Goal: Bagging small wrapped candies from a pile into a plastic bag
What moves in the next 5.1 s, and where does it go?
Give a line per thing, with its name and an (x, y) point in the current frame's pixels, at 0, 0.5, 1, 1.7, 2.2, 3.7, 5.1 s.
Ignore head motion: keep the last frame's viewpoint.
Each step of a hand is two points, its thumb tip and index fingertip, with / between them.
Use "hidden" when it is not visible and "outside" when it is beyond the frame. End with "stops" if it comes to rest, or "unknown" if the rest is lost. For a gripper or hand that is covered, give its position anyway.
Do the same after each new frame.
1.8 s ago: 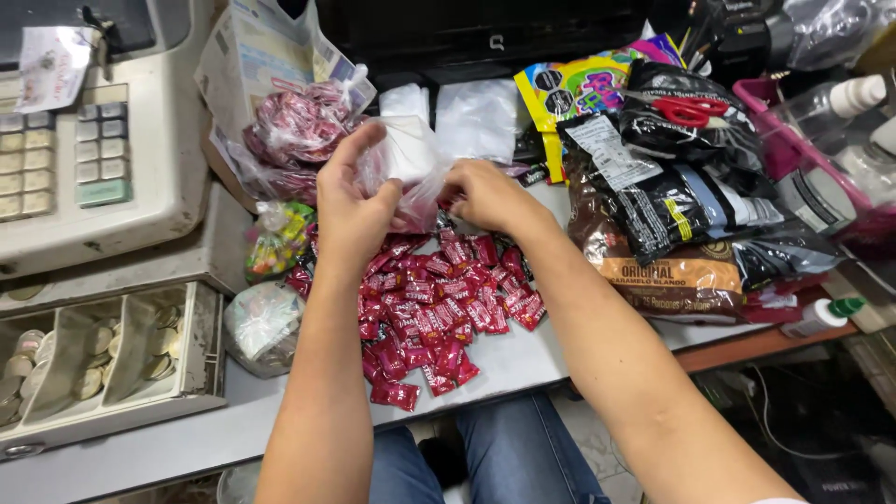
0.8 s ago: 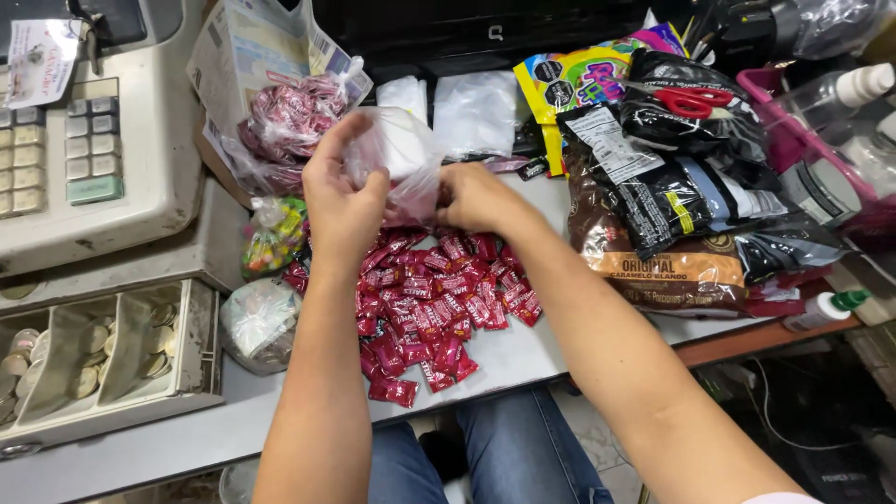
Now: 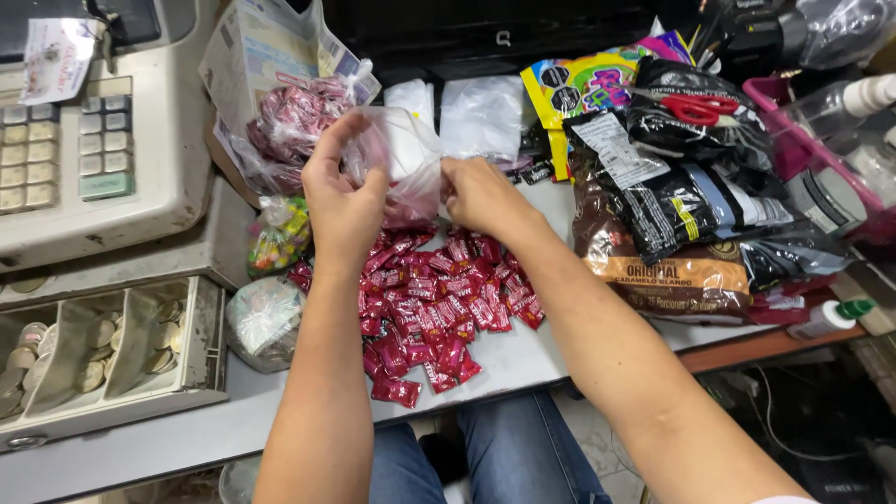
red wrapped candy: (436, 180) (418, 146) hidden hidden hidden hidden hidden
red wrapped candy: hidden hidden hidden (443, 198) (450, 172) (457, 115) hidden
red wrapped candy: hidden hidden hidden hidden (458, 215) (458, 215) (488, 204)
left hand: (378, 171)/(356, 116) (398, 178)/(392, 124) (386, 175)/(374, 121) (389, 176)/(375, 122) (383, 175)/(371, 119) (391, 177)/(388, 123) (387, 177)/(377, 123)
right hand: (452, 209)/(446, 202) (434, 152)/(431, 144) (448, 255)/(445, 232) (444, 213)/(438, 198) (444, 189)/(446, 171) (455, 130)/(480, 121) (485, 206)/(484, 196)

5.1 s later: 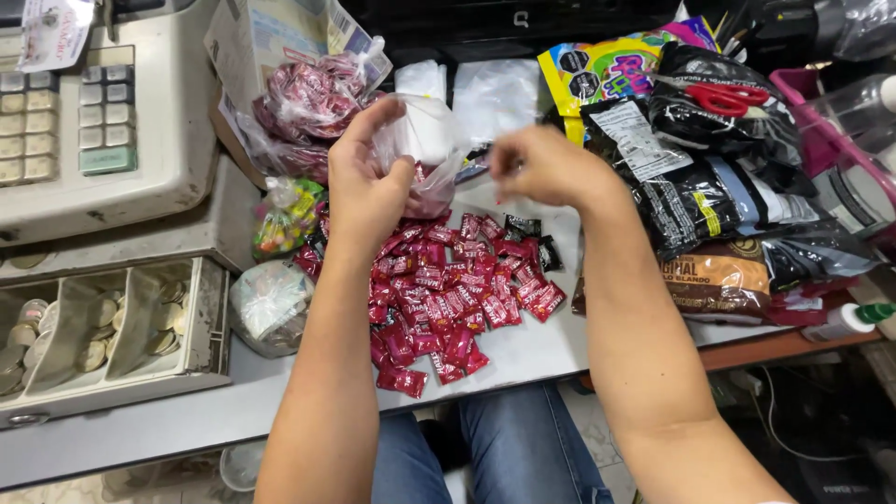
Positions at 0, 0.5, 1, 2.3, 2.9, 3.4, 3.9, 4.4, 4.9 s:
red wrapped candy: (503, 192) (548, 225) (548, 225) (548, 225) (548, 225) hidden hidden hidden hidden
red wrapped candy: hidden hidden hidden (503, 213) (515, 202) (428, 125) (520, 98) (494, 222) (494, 222)
left hand: (400, 160)/(392, 102) (404, 164)/(396, 103) (398, 161)/(390, 104) (405, 163)/(404, 101) (402, 157)/(392, 99) (436, 166)/(426, 103) (410, 161)/(399, 97) stops
right hand: (499, 194)/(498, 183) (493, 215)/(492, 196) (469, 236)/(462, 210) (519, 225)/(496, 217) (530, 228)/(512, 207) (445, 139)/(468, 130) (516, 97)/(495, 75) (491, 202)/(481, 187) (477, 230)/(478, 215)

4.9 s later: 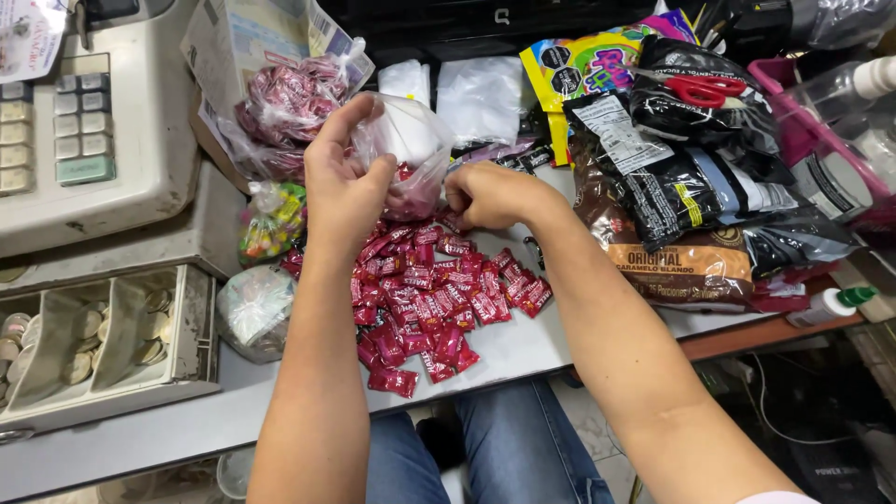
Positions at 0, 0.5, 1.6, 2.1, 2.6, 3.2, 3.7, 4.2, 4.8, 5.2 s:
red wrapped candy: (469, 218) (469, 218) (469, 218) (469, 218) (469, 218) (469, 218) (469, 218) (469, 218) (469, 218) (475, 192)
red wrapped candy: (451, 218) (433, 163) (424, 153) hidden hidden hidden hidden hidden hidden hidden
left hand: (388, 159)/(372, 100) (396, 163)/(384, 107) (397, 165)/(391, 104) (381, 159)/(363, 98) (382, 158)/(366, 100) (381, 161)/(374, 102) (386, 163)/(370, 105) (384, 163)/(370, 104) (394, 167)/(384, 109) (392, 166)/(378, 107)
right hand: (464, 228)/(464, 213) (436, 179)/(455, 160) (434, 148)/(470, 139) (425, 242)/(421, 222) (425, 209)/(439, 196) (477, 276)/(461, 223) (488, 251)/(477, 237) (469, 215)/(460, 206) (480, 160)/(478, 148) (492, 231)/(487, 210)

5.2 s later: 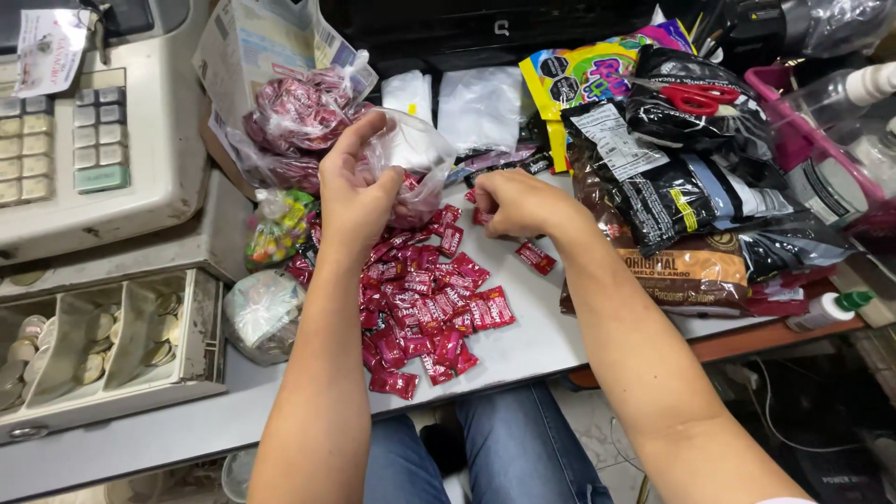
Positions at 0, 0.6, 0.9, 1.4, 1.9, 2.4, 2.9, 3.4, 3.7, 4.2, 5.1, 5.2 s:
clear plastic bag: (410, 169) (414, 174) (409, 170) (413, 171) (412, 172) (399, 168) (417, 175) (400, 170) (404, 169) (411, 179) (441, 178) (445, 183)
red wrapped candy: (482, 217) (479, 205) (477, 199) (468, 200) (409, 175) hidden hidden hidden hidden hidden hidden hidden
red wrapped candy: (451, 241) (451, 241) (451, 241) (451, 241) (451, 241) (459, 221) (426, 185) hidden hidden hidden hidden hidden
left hand: (394, 173)/(381, 116) (411, 177)/(405, 122) (389, 173)/(377, 115) (392, 174)/(383, 117) (395, 172)/(383, 116) (382, 165)/(364, 112) (406, 174)/(405, 122) (380, 162)/(363, 113) (384, 164)/(367, 114) (408, 176)/(411, 123) (379, 146)/(387, 142) (384, 156)/(396, 152)
right hand: (493, 236)/(488, 215) (450, 169)/(429, 155) (478, 222)/(472, 199) (474, 204)/(470, 192) (442, 196)/(439, 176) (464, 240)/(459, 226) (432, 174)/(428, 169) (454, 219)/(444, 213) (465, 206)/(457, 201) (425, 174)/(423, 164) (486, 132)/(481, 128) (487, 138)/(477, 132)

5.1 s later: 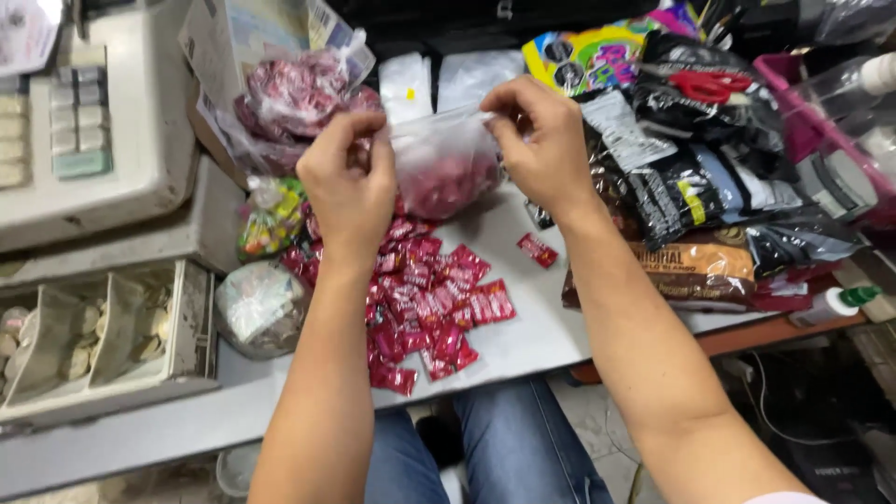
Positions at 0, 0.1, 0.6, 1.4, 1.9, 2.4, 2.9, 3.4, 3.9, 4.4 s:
clear plastic bag: (444, 165) (448, 171) (442, 181) (393, 123) (351, 98) (376, 111) (430, 183) (447, 184) (437, 186) (434, 191)
left hand: (379, 131)/(388, 126) (385, 141)/(396, 137) (423, 148)/(419, 133) (411, 136)/(430, 133) (347, 108)/(383, 116) (376, 114)/(403, 138) (411, 163)/(424, 150) (429, 155)/(451, 142) (423, 159)/(430, 148) (427, 167)/(433, 158)
right hand: (492, 118)/(487, 113) (493, 124)/(483, 118) (466, 191)/(455, 173) (406, 189)/(411, 207) (456, 119)/(442, 144) (441, 161)/(435, 156) (439, 151)/(435, 157) (453, 143)/(458, 128) (439, 172)/(450, 141) (437, 163)/(449, 143)

